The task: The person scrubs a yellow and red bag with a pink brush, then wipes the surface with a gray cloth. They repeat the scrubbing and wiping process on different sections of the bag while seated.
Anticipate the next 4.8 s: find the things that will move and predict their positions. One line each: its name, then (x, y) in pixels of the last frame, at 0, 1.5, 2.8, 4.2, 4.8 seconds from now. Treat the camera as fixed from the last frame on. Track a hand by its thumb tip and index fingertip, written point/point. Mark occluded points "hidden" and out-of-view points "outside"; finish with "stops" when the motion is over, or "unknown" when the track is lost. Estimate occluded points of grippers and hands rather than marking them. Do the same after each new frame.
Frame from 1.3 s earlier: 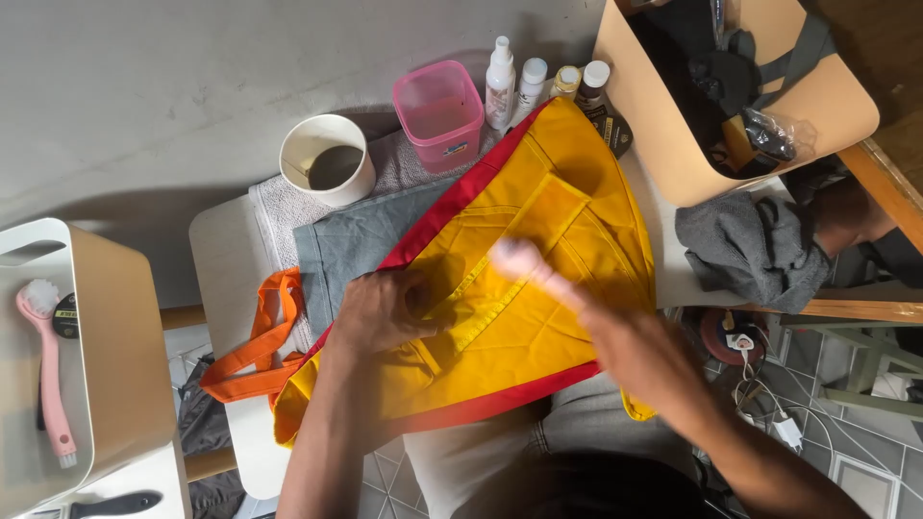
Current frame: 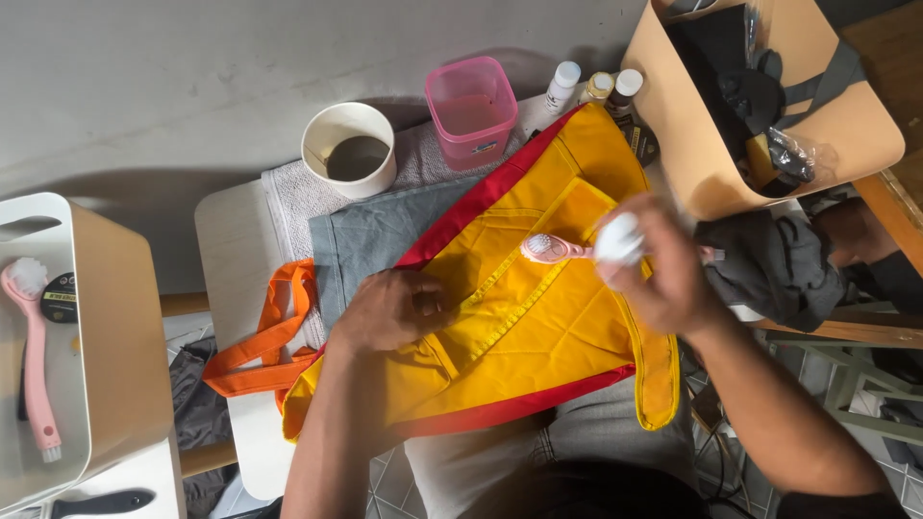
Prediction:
pink scrub brush: (584, 252) (584, 252) (584, 252) (530, 347) (522, 350)
white spray bottle: (619, 242) (610, 216) (537, 95) stops
right hand: (602, 268)/(606, 231) (604, 219)/(588, 193) (533, 87)/(537, 58) (571, 373)/(539, 348) (558, 380)/(530, 348)

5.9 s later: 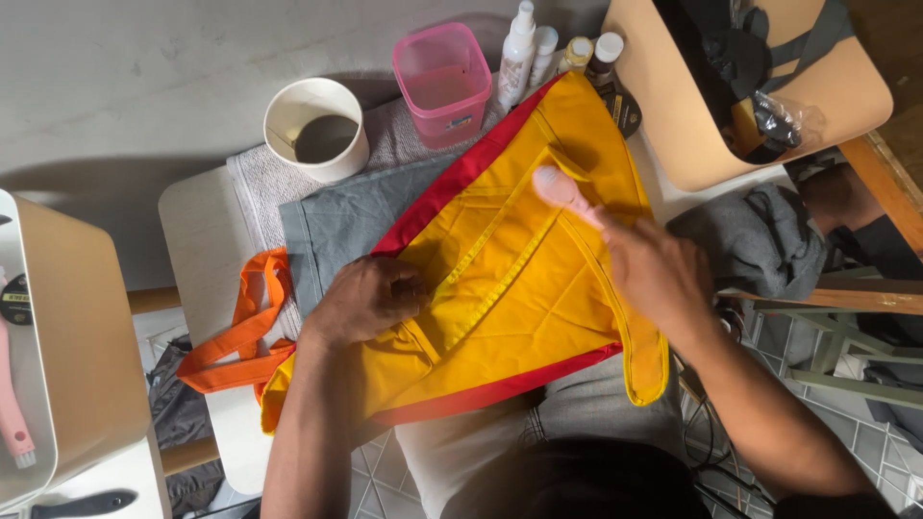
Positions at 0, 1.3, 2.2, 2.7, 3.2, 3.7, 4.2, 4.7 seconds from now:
pink scrub brush: (586, 211) (581, 235) (515, 310) (536, 293) (589, 213) (487, 80) (468, 82) (490, 82)
left hand: (421, 293)/(397, 306) (425, 290)/(402, 305) (422, 292)/(400, 310) (426, 291)/(403, 307) (425, 295)/(405, 305) (420, 299)/(421, 285) (421, 300)/(406, 304) (424, 297)/(405, 303)
right hand: (601, 242)/(585, 212) (597, 266)/(589, 244) (547, 330)/(520, 304) (557, 307)/(543, 298) (608, 234)/(586, 208) (531, 69)/(530, 90) (522, 60)/(511, 78) (524, 86)/(511, 89)

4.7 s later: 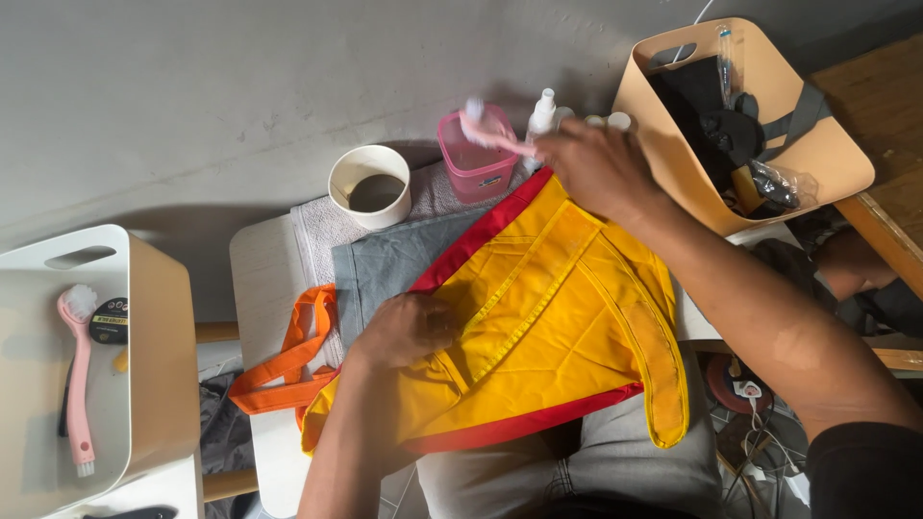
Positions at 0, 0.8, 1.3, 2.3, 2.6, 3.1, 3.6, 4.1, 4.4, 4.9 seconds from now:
pink scrub brush: (519, 147) (547, 295) (578, 291) (590, 279) (590, 279) (593, 274) (567, 329) (530, 368) (514, 384) (535, 357)
right hand: (547, 151)/(536, 154) (583, 307)/(566, 302) (604, 317)/(584, 296) (609, 304)/(594, 284) (611, 299)/(603, 281) (615, 297)/(601, 291) (591, 348)/(575, 344) (555, 385)/(541, 371) (546, 403)/(524, 386) (563, 375)/(544, 359)

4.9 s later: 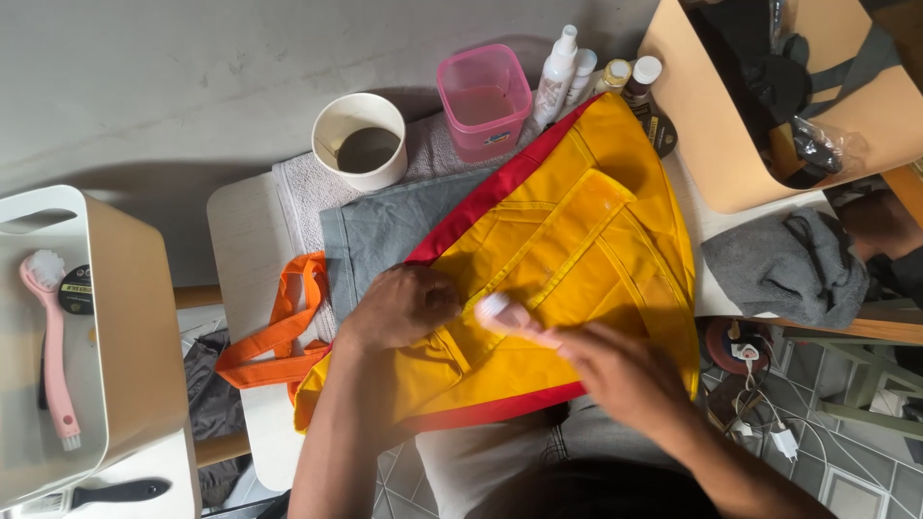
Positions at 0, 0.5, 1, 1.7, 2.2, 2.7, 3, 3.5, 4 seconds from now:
pink scrub brush: (539, 333) (575, 304) (589, 297) (533, 352) (564, 314) (544, 341) (562, 299) (525, 343) (586, 290)
left hand: (454, 306)/(445, 311) (462, 302)/(446, 311) (461, 305)/(453, 307) (458, 302)/(456, 309) (457, 299)/(444, 312) (454, 299)/(453, 310) (456, 304)/(451, 311) (442, 285)/(453, 295) (453, 289)/(447, 298)
right hand: (568, 353)/(549, 335) (598, 331)/(579, 318) (613, 321)/(595, 309) (564, 368)/(537, 358) (590, 332)/(567, 321) (572, 358)/(548, 334) (593, 323)/(575, 302) (549, 362)/(531, 343) (616, 312)/(593, 290)

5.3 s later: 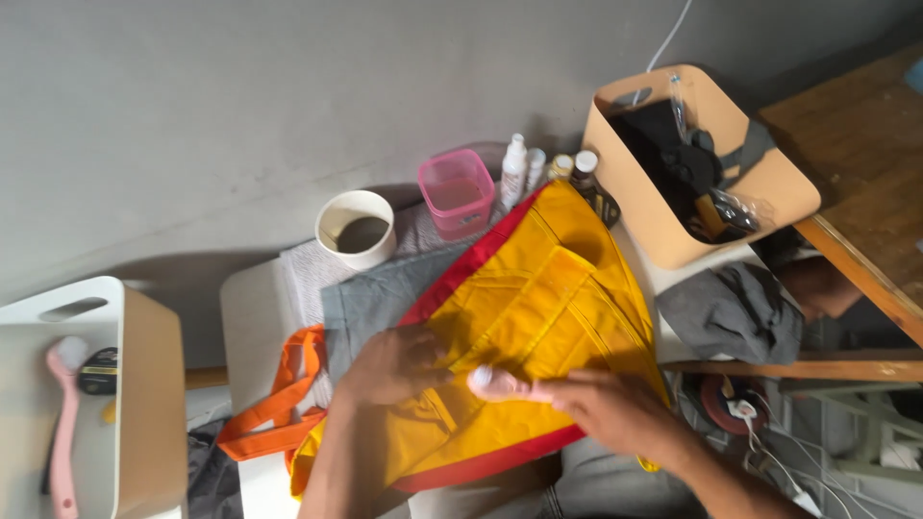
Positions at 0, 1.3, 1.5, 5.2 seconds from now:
pink scrub brush: (534, 391) (647, 321) (629, 315) (595, 306)
left hand: (453, 372)/(442, 364) (460, 372)/(440, 351) (479, 441)/(452, 399) outside
right hand: (563, 399)/(526, 390) (668, 351)/(652, 319) (658, 342)/(639, 312) (627, 331)/(611, 310)

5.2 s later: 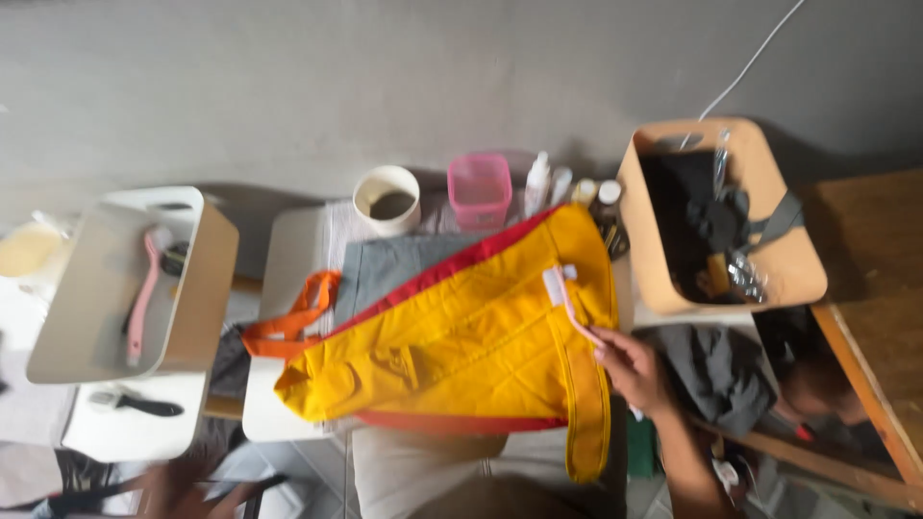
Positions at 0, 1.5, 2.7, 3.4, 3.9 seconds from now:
pink scrub brush: (578, 323) (593, 309) (579, 313) (534, 340) (557, 326)
left hand: (300, 446)/(227, 427) (435, 388)/(416, 348) stops
right hand: (599, 354)/(592, 330) (605, 344)/(594, 317) (591, 345)/(580, 315) (564, 357)/(546, 335) (555, 372)/(548, 348)

